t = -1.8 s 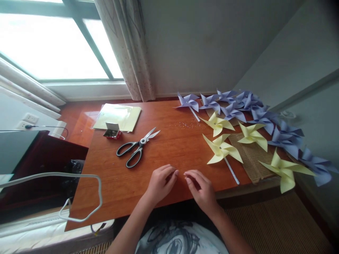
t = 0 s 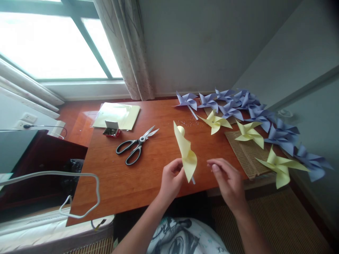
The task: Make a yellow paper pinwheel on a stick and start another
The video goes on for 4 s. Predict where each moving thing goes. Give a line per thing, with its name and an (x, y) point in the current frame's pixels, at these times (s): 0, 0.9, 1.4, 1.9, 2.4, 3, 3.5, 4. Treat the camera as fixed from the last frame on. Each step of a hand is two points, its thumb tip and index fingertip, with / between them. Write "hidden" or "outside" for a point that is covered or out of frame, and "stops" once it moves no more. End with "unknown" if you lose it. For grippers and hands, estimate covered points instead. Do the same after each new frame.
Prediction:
yellow paper pinwheel: (185, 152) (194, 143) (198, 146) (210, 142) (214, 154) (243, 160) (254, 160) (236, 162)
pale purple paper stick: (193, 180) (186, 161) (190, 163) (187, 159) (131, 135) (126, 139) stops
left hand: (190, 166)/(191, 165) (186, 165)/(188, 163) (189, 169)/(192, 168) (179, 167)/(183, 166) (126, 138)/(127, 137) (189, 161)/(190, 161) (250, 168)/(245, 166) (248, 164)/(243, 160)
right hand: (212, 166)/(206, 163) (194, 157)/(194, 155) (198, 155)/(197, 156) (209, 149)/(212, 147) (218, 163)/(220, 161) (248, 170)/(249, 169) (266, 167)/(256, 160) (242, 169)/(236, 164)

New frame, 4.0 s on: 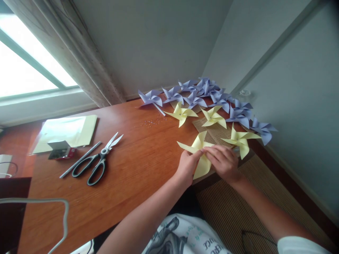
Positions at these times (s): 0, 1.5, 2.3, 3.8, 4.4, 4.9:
yellow paper pinwheel: (200, 151) (213, 158) (227, 140) (212, 138) (209, 139) (203, 139)
left hand: (208, 151)/(206, 147) (214, 161)/(216, 160) (210, 150)/(208, 147) (213, 140)/(210, 138) (212, 141)/(209, 136) (207, 140)/(203, 139)
right hand: (208, 155)/(202, 153) (215, 160)/(214, 154) (226, 139)/(224, 133) (213, 138)/(208, 130) (209, 141)/(205, 131) (215, 145)/(205, 139)

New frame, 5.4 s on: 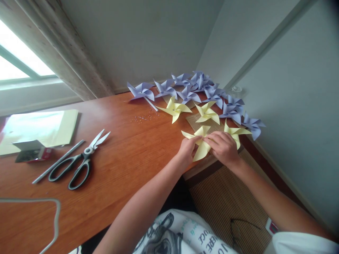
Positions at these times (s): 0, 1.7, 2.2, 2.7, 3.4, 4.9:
yellow paper pinwheel: (201, 140) (213, 130) (207, 128) (205, 130) stops
right hand: (210, 141)/(202, 140) (217, 130)/(213, 127) (213, 131)/(207, 128) stops

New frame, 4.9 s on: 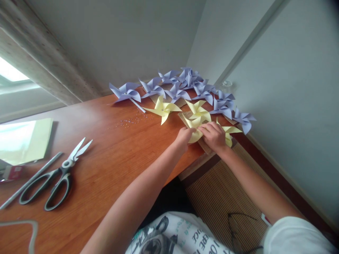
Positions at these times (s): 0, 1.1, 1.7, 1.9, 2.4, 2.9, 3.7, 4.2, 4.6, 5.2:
right hand: (202, 130)/(198, 130) (200, 133)/(193, 130) (196, 140)/(193, 130) (198, 134)/(193, 131) (195, 128)/(194, 129) stops

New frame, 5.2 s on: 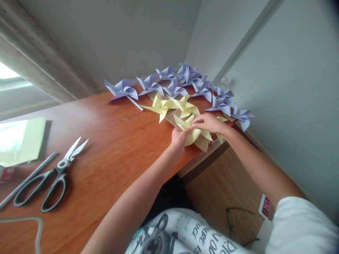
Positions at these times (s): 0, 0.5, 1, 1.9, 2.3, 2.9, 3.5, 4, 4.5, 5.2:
left hand: (195, 128)/(190, 122) (194, 128)/(190, 123) (195, 127)/(190, 123) (192, 129)/(189, 134) (190, 136)/(187, 134) (191, 137)/(189, 135) (190, 135)/(189, 132) (165, 154)/(166, 150) (110, 180)/(115, 177) (108, 189)/(115, 184)
right hand: (193, 126)/(191, 128) (192, 126)/(191, 127) (193, 125)/(192, 126) (204, 122)/(202, 124) (212, 141)/(213, 146) (208, 149)/(207, 152) (209, 145)/(208, 149) (206, 146)/(207, 147) (156, 163)/(156, 166) (120, 162)/(120, 166)

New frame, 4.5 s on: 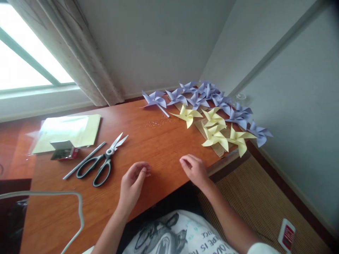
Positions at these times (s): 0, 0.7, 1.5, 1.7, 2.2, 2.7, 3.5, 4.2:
left hand: (148, 167)/(149, 166) (143, 175)/(148, 172) (142, 176)/(148, 173) (142, 176)/(148, 173) (142, 176)/(148, 172) (143, 174)/(147, 172) (105, 134)/(99, 130) (91, 129)/(91, 132)
right hand: (181, 161)/(180, 163) (151, 156)/(150, 159) stops

